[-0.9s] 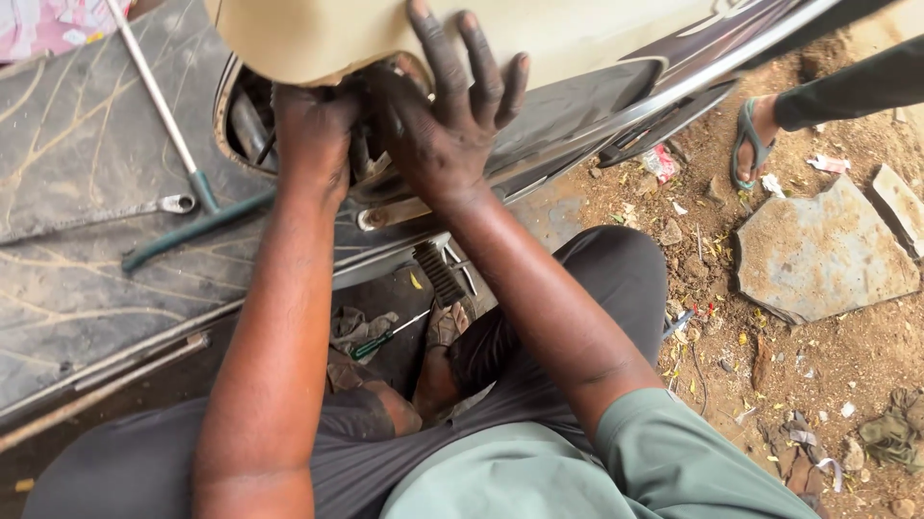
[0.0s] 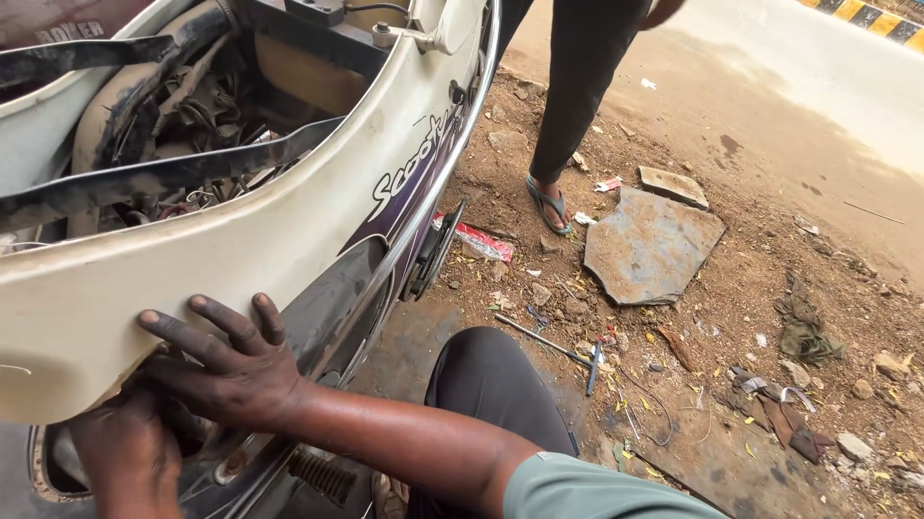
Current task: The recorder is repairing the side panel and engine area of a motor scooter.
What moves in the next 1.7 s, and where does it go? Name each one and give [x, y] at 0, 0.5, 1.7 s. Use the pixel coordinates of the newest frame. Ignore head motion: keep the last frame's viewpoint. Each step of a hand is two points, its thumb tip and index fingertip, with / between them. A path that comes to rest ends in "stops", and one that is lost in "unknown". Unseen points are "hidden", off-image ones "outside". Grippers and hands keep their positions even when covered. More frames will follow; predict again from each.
right hand: [162, 383]/[151, 364] [154, 392]/[150, 365] [150, 397]/[157, 370]

